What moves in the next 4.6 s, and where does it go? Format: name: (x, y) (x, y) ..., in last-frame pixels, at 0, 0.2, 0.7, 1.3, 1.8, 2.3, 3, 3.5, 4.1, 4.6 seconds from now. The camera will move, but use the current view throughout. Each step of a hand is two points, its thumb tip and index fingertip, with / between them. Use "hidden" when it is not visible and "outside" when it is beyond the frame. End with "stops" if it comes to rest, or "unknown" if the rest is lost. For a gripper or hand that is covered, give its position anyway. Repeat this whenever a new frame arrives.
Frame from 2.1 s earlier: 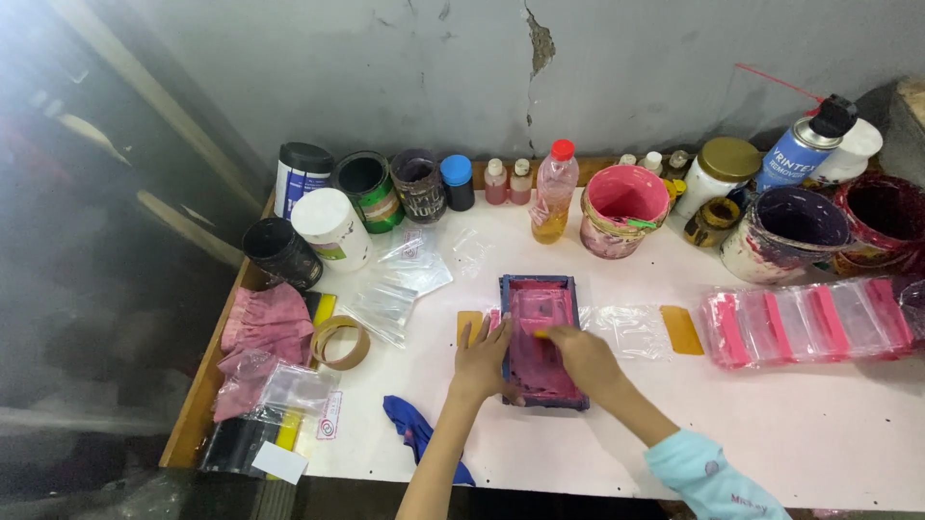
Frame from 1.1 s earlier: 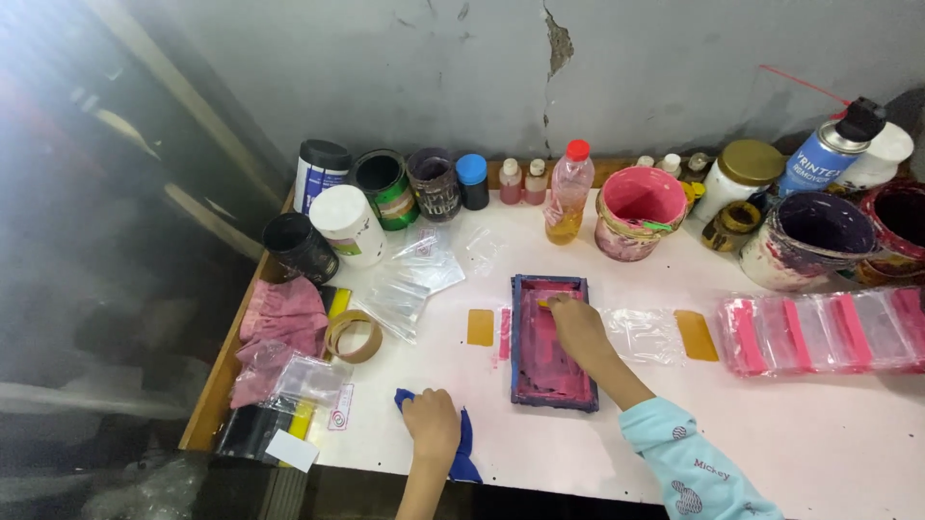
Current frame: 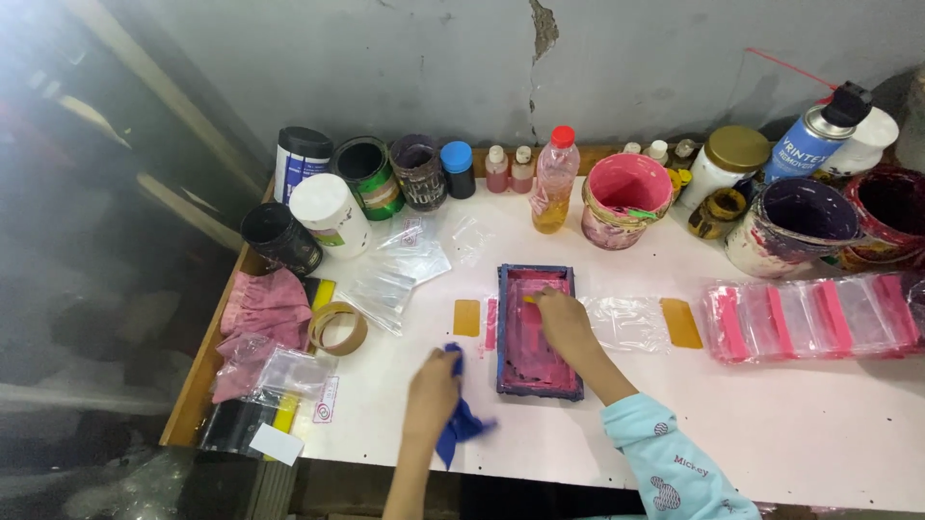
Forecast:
small yellow squeegee: (532, 298) (531, 299) (531, 298) (532, 293) (534, 330) (533, 296) (540, 282) (537, 358) (534, 363) (534, 296)
blue cloth rag: (460, 415) (484, 421) (481, 416) (425, 384) stops
left hand: (451, 380)/(459, 358) (475, 390)/(491, 363) (465, 384)/(476, 350) (507, 380)/(509, 293) (485, 348)/(515, 289) (480, 341)/(515, 291) (483, 335)/(515, 288) (506, 380)/(512, 289) (484, 333)/(516, 288) (486, 353)/(514, 292)
right hand: (558, 319)/(529, 299) (552, 316)/(535, 303) (556, 317)/(529, 301) (548, 305)/(533, 295) (544, 341)/(534, 326) (551, 302)/(534, 297) (551, 289)/(540, 284) (558, 379)/(542, 356) (552, 377)/(537, 365) (547, 304)/(531, 290)

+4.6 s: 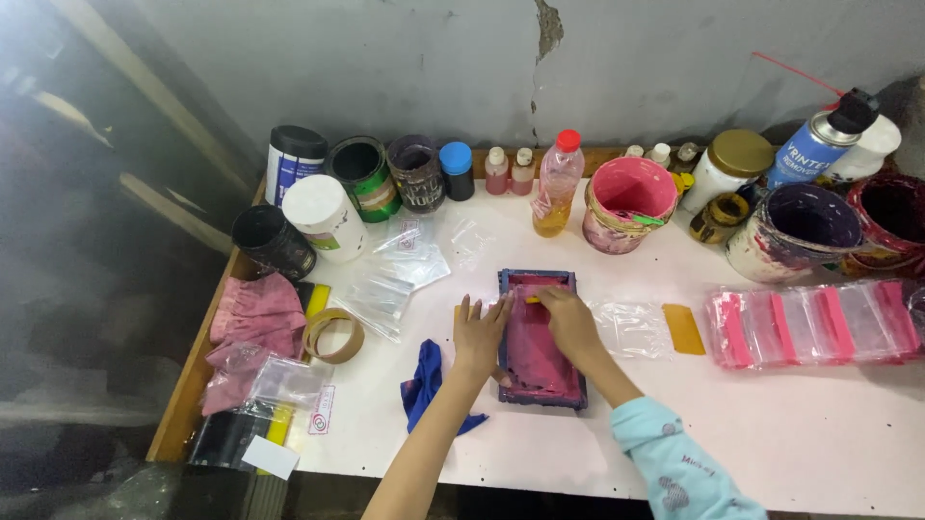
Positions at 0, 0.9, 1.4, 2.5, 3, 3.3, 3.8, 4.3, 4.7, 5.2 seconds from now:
small yellow squeegee: (533, 299) (524, 335) (538, 361) (535, 306) (533, 316) (527, 297) (518, 351) (534, 298) (535, 376) (531, 311)
left hand: (487, 359)/(516, 296) (531, 404)/(507, 375) (521, 398)/(504, 379) (518, 393)/(506, 381) (502, 373)/(509, 375) (507, 385)/(510, 378) (503, 373)/(506, 374) (502, 377)/(512, 377) (504, 379)/(510, 374) (503, 385)/(509, 377)
right hand: (547, 307)/(530, 293) (548, 355)/(523, 334) (547, 364)/(537, 361) (553, 316)/(532, 300) (568, 331)/(529, 316) (551, 315)/(524, 289) (530, 368)/(519, 348) (555, 305)/(536, 296) (557, 384)/(535, 379) (553, 323)/(529, 305)

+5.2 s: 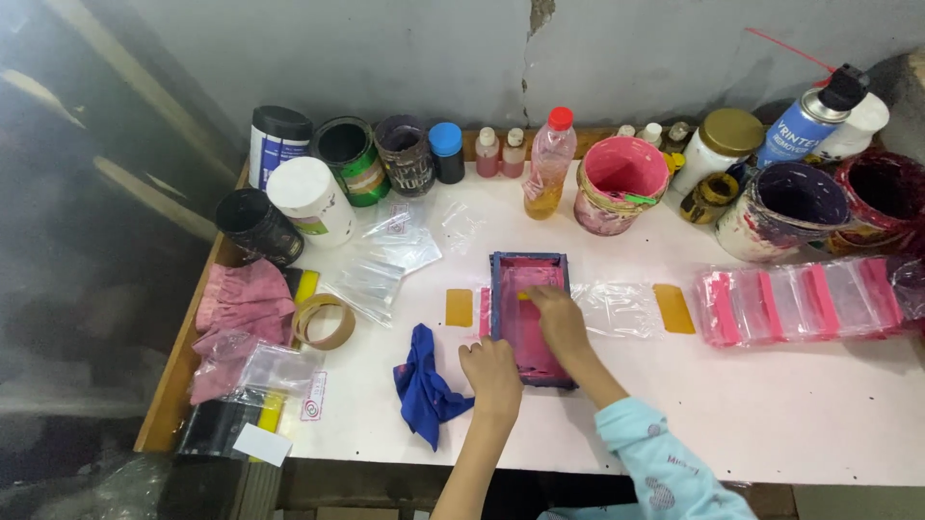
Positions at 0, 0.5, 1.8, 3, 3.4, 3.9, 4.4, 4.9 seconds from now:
small yellow squeegee: (525, 295) (520, 340) (526, 339) (523, 359) (528, 267) (530, 307) (533, 337) (526, 291)
right hand: (547, 306)/(522, 289) (538, 352)/(520, 337) (542, 355)/(524, 346) (533, 372)/(520, 356) (551, 280)/(531, 267) (544, 325)/(530, 306) (549, 358)/(533, 336) (538, 302)/(522, 291)

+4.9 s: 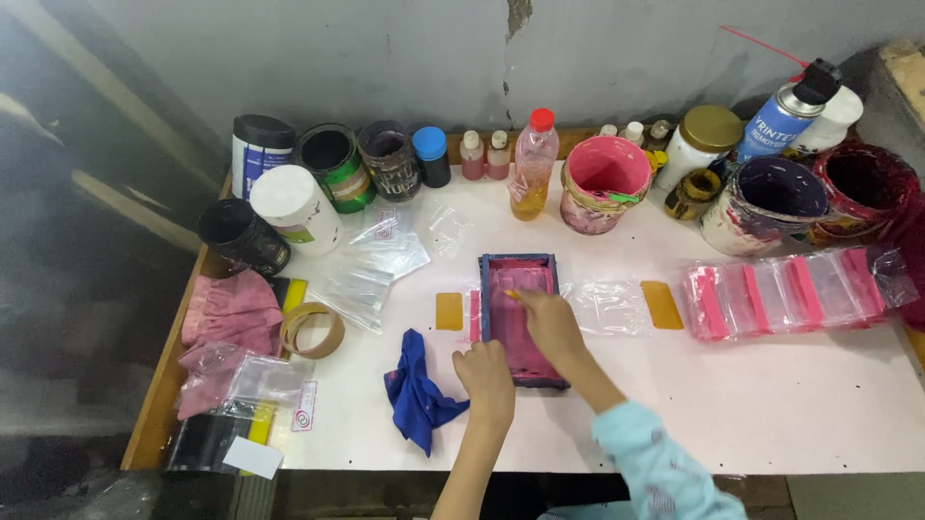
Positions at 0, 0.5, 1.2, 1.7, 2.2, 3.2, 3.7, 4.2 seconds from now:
small yellow squeegee: (513, 293) (512, 284) (508, 343) (513, 300) (506, 279) (517, 301) stops
right hand: (525, 303)/(509, 293) (534, 288)/(514, 284) (520, 353)/(504, 340) (531, 310)/(509, 298) (531, 288)/(502, 274) (540, 306)/(515, 298) stops

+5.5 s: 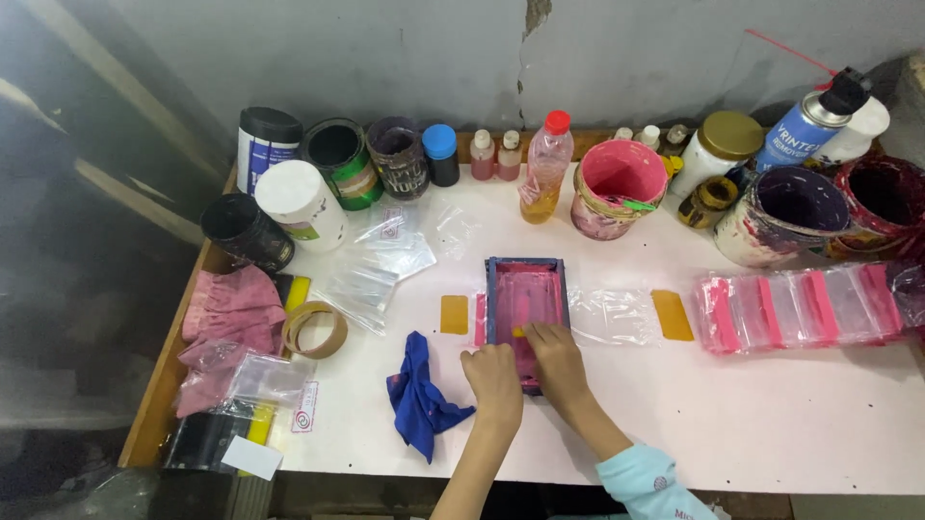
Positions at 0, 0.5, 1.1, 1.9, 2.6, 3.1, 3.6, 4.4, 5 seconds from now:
small yellow squeegee: (520, 332) (522, 287) (521, 296) (520, 360) (518, 361) (524, 290) (522, 311) (518, 288) (516, 348)
left hand: (493, 363)/(502, 368) (493, 363)/(506, 368) (492, 364)/(506, 369) (501, 379)/(497, 376) (492, 393)/(501, 296) (480, 336)/(509, 286) (480, 332)/(512, 283) (475, 343)/(509, 288) (487, 316)/(504, 295)
right hand: (533, 350)/(521, 329) (543, 291)/(524, 282) (550, 311)/(518, 295) (535, 375)/(523, 357) (533, 365)/(523, 362) (542, 298)/(525, 290) (541, 329)/(526, 315) (535, 294)/(518, 281) (535, 359)/(520, 342)

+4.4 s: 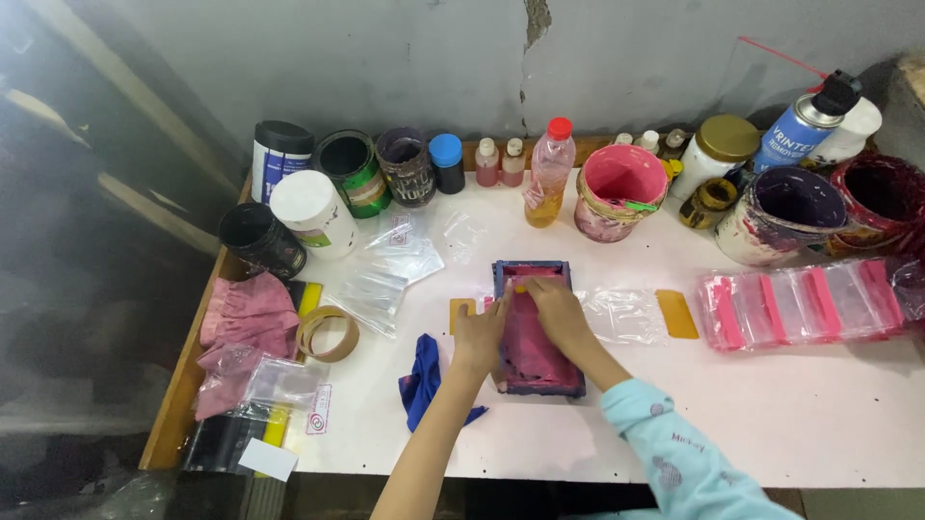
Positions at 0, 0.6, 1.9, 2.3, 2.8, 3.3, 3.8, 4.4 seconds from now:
small yellow squeegee: (522, 287) (521, 347) (528, 335) (526, 306) (525, 285) (519, 328) (523, 368) (526, 378)
left hand: (481, 338)/(514, 285) (492, 312)/(508, 292) (498, 370)/(496, 316) (502, 381)/(496, 323) (500, 379)/(494, 324) (493, 371)/(492, 327) (500, 378)/(491, 327) (512, 387)/(491, 329)
right hand: (539, 293)/(521, 281) (540, 357)/(525, 340) (558, 356)/(526, 336) (540, 323)/(531, 302) (542, 296)/(524, 283) (536, 339)/(517, 323) (536, 380)/(525, 366) (546, 392)/(526, 375)

